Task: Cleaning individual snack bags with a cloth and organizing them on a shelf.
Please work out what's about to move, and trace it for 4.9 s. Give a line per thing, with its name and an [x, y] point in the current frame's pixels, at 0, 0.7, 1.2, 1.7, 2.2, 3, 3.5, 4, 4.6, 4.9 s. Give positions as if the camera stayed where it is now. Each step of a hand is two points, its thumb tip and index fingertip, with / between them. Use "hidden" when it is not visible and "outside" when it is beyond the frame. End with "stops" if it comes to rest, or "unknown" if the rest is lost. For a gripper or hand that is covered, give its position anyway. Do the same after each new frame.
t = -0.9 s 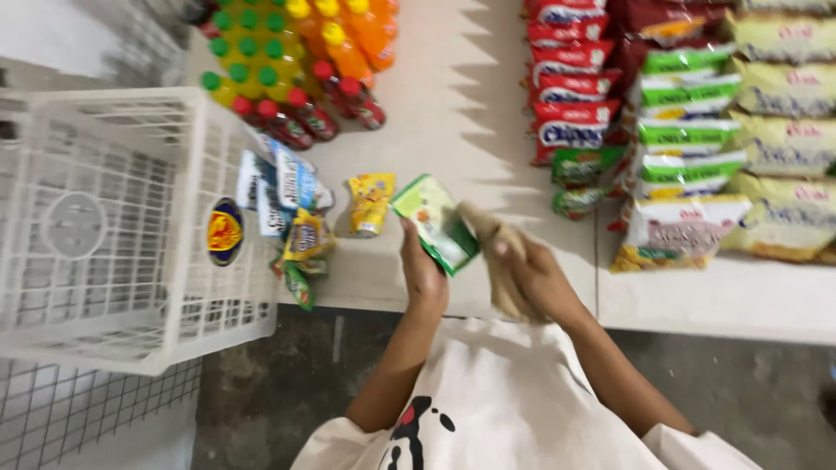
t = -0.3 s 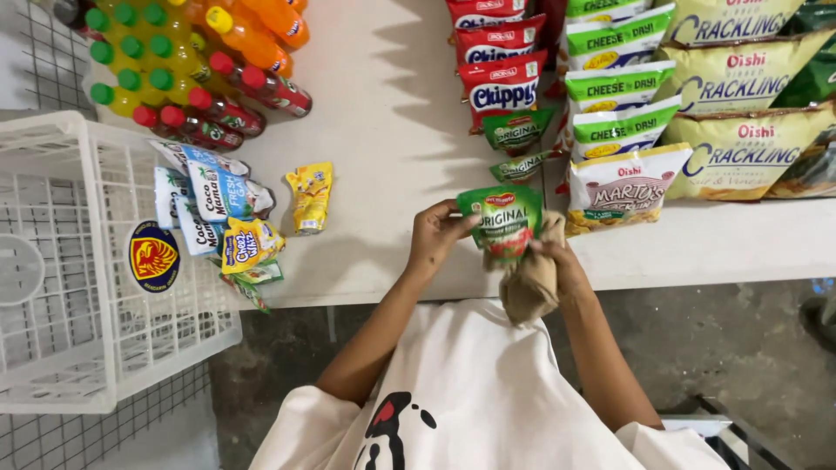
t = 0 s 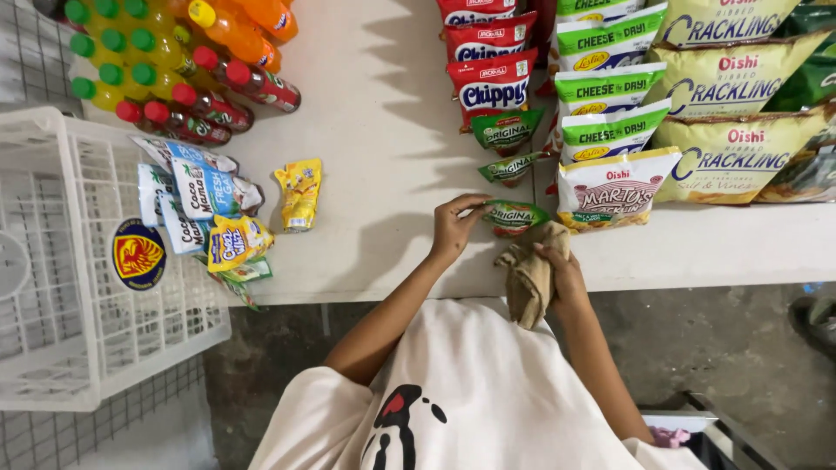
tan cloth: [530, 272] [543, 262] [492, 237] [436, 217] [371, 203] [462, 234] [481, 256] [386, 255] [380, 262] [371, 265]
green tomato sauce pouch: [515, 217] [536, 191] stops
green tomato sauce pouch: [239, 290] [239, 290] [239, 290] [305, 291] [344, 232] [380, 246] [392, 226] [323, 220] [295, 233] [275, 255]
left hand: [492, 207]/[493, 199] [492, 214]/[477, 188] [295, 305]/[265, 309] [282, 303]/[282, 281] [344, 234]/[351, 199] [319, 264]/[342, 223] [352, 211]/[380, 213] [348, 268]/[345, 181] [334, 250]/[372, 248] [330, 257]/[371, 264]
right hand: [539, 245]/[546, 239] [543, 245]/[550, 238] [488, 216]/[490, 212] [437, 227]/[435, 196] [360, 204]/[357, 145] [480, 173]/[469, 160] [535, 193]/[508, 188] [389, 271]/[379, 207] [379, 266]/[369, 213] [364, 281]/[352, 217]

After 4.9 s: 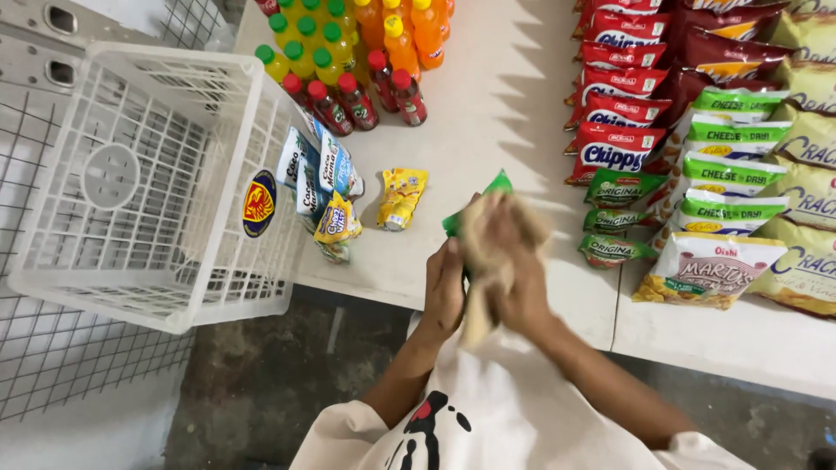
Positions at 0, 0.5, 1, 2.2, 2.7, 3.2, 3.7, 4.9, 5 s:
tan cloth: [489, 258] [508, 251] [516, 252] [628, 345] [599, 330] [622, 352] [590, 295] [506, 309] [505, 304]
green tomato sauce pouch: [475, 209] [493, 200] [492, 248] [583, 263] [626, 271] [621, 259] stops
green tomato sauce pouch: [334, 251] [334, 251] [334, 251] [334, 251] [334, 251] [334, 251] [334, 251] [480, 255] [455, 258]
left hand: [448, 243]/[480, 260] [457, 250]/[482, 243] [469, 248]/[494, 254] [546, 271]/[557, 262] [588, 283]/[586, 256] [563, 284]/[566, 255] [352, 250]/[321, 252] [391, 235]/[380, 193] [392, 223]/[422, 210]
right hand: [480, 270]/[482, 213] [483, 271]/[495, 212] [513, 244]/[517, 198] [619, 317]/[617, 287] [602, 294]/[615, 290] [620, 319]/[637, 307] [577, 266]/[552, 270] [506, 254]/[513, 239] [496, 250]/[499, 235]

